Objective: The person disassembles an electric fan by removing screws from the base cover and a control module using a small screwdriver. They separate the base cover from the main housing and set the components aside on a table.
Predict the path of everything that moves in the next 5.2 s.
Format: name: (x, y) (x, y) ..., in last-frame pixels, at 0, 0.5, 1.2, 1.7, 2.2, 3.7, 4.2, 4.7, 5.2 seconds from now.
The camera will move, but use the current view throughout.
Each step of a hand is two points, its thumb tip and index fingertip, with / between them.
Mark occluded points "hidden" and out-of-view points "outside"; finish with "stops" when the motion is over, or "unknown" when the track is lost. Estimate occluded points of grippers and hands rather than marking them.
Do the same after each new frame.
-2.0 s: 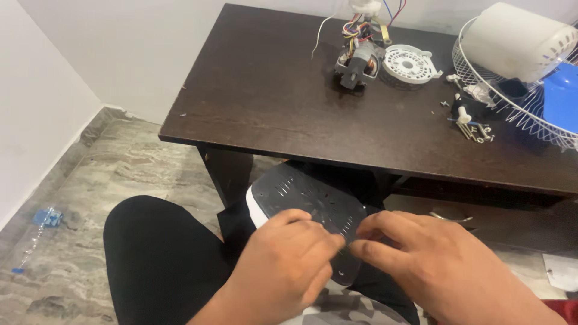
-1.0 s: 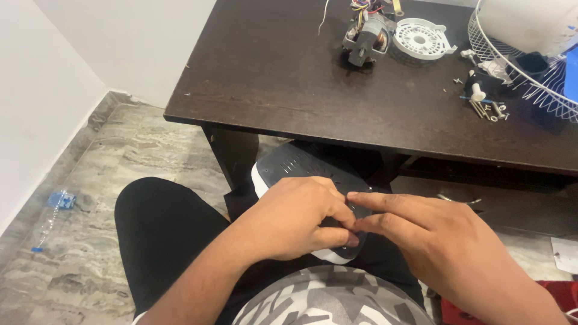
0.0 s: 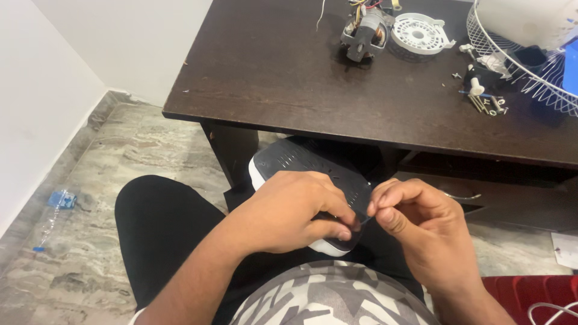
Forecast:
left hand: (348, 239)/(350, 228) (348, 236)/(351, 228) (340, 229)/(339, 229) (326, 220)/(345, 224) (325, 223)/(343, 229) (347, 234)/(348, 228) (346, 232)/(348, 227) (350, 234)/(348, 227) (349, 237)/(345, 229)
right hand: (379, 213)/(381, 208) (373, 217)/(376, 217) (351, 230)/(348, 225) (380, 213)/(378, 205) (379, 215)/(376, 207) (367, 222)/(358, 218) (364, 218)/(361, 205) (365, 219)/(362, 198) (364, 220)/(358, 201)

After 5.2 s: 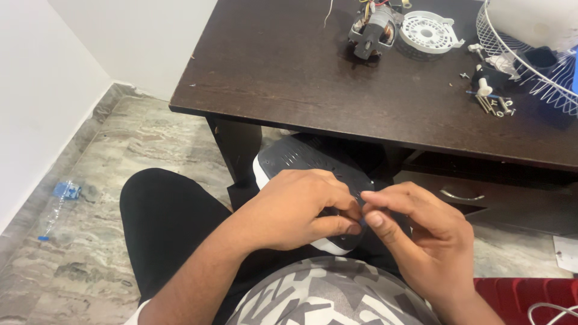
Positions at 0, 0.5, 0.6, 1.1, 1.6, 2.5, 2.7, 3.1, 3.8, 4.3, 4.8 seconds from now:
small blue screwdriver: (362, 220) (362, 220) (368, 225) (357, 234) (357, 242) (354, 246) (354, 247) (351, 249) (345, 252) (345, 250) (342, 247)
left hand: (355, 232)/(351, 225) (346, 223)/(352, 216) (346, 219)/(353, 210) (329, 206)/(352, 188) (322, 219)/(338, 212) (325, 227)/(333, 225) (326, 228)/(334, 226) (327, 228)/(334, 225) (328, 236)/(333, 228) stops
right hand: (370, 217)/(364, 197) (384, 215)/(381, 196) (391, 221)/(389, 204) (387, 240)/(386, 229) (390, 264)/(384, 254) (386, 277)/(382, 264) (386, 278)/(382, 264) (381, 285)/(375, 270) (362, 287)/(366, 280) (369, 282)/(364, 274) (369, 278)/(361, 267)

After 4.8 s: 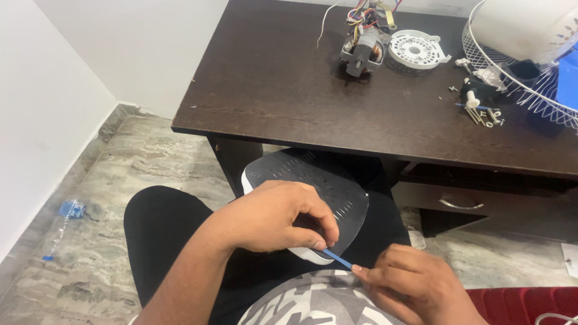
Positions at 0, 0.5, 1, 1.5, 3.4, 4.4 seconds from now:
small blue screwdriver: (340, 260) (338, 259) (342, 261) (337, 261) (336, 179) (323, 173)
left hand: (322, 251)/(329, 243) (320, 255)/(328, 243) (318, 256)/(324, 243) (319, 257)/(324, 244) (325, 188)/(322, 181) (309, 193)/(311, 186)
right hand: (367, 290)/(359, 279) (365, 286)/(356, 269) (374, 292)/(361, 273) (361, 292)/(350, 274) (400, 299)/(370, 275) (323, 255)/(329, 242)

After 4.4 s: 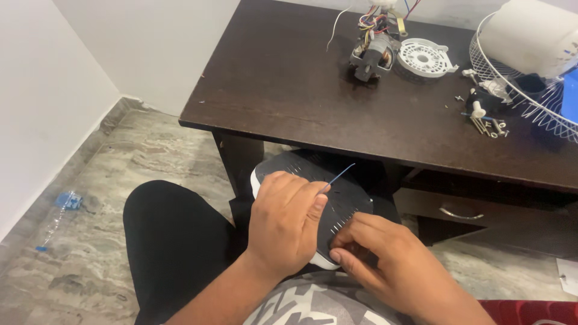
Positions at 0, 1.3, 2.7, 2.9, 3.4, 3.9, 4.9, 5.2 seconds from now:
fan base with dark vented cover: (312, 208) (312, 209) (317, 210) (319, 210) (322, 204) (324, 205) (323, 208) (306, 210)
small blue screwdriver: (339, 176) (333, 171) (338, 174) (336, 173) (333, 175) (333, 177) (331, 168) (311, 187)
small silver screw: (332, 250) (333, 248) (333, 249) (341, 242) (477, 169) (510, 131) hidden hidden
left hand: (324, 195)/(325, 188) (318, 189)/(320, 187) (322, 194)/(324, 190) (321, 193)/(323, 191) (319, 194)/(319, 192) (321, 195)/(318, 194) (318, 186)/(320, 184) (297, 195)/(307, 186)
right hand: (333, 258)/(339, 245) (334, 258)/(334, 249) (339, 258)/(343, 253) (352, 248)/(353, 240) (497, 168)/(502, 157) (514, 138)/(518, 129) (523, 171)/(533, 152) (376, 230)/(403, 205)

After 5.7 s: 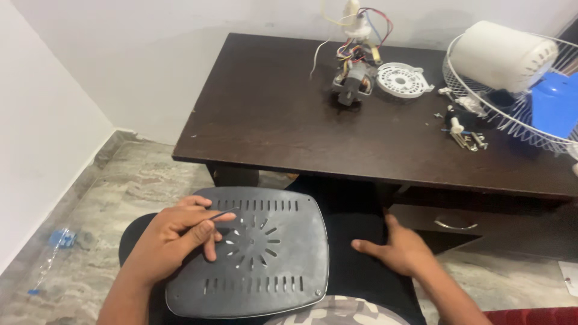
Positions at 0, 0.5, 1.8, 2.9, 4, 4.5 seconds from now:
fan base with dark vented cover: (250, 250) (288, 245) (285, 239) (286, 238) (292, 240) (302, 238)
small blue screwdriver: (221, 214) (290, 231) (373, 258) (375, 250) (376, 254) (378, 259)
left hand: (216, 222)/(233, 218) (275, 237)/(285, 227) (264, 222)/(258, 179) (256, 205)/(228, 175) (247, 204)/(229, 180) (262, 202)/(254, 179)
right hand: (356, 245)/(392, 215) (371, 222)/(361, 211) (388, 261)/(392, 247) (377, 255)/(380, 225) (380, 258)/(373, 230) (385, 251)/(381, 242)

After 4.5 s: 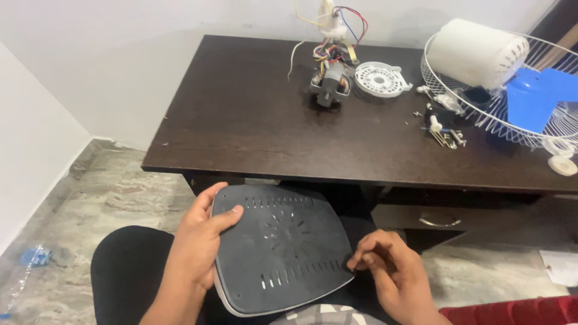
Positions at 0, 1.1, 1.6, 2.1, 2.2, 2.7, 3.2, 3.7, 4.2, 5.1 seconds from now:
small blue screwdriver: (360, 263) (362, 258) (367, 252) (366, 257) (366, 254) (361, 260) (360, 256) (354, 263) (362, 263) (353, 267)
left hand: (239, 210)/(231, 187) (235, 206)/(233, 185) (239, 207)/(237, 186) (243, 208)/(239, 186) (243, 208)/(239, 187) (234, 208)/(229, 186) (232, 212)/(229, 189) (226, 217)/(221, 192) stops
right hand: (367, 254)/(363, 245) (361, 254)/(362, 229) (367, 251)/(369, 224) (368, 254)/(368, 228) (370, 252)/(372, 223) (376, 256)/(368, 241) (369, 249)/(367, 229) (364, 258)/(366, 258) (366, 257)/(357, 263) (358, 263)/(365, 227)

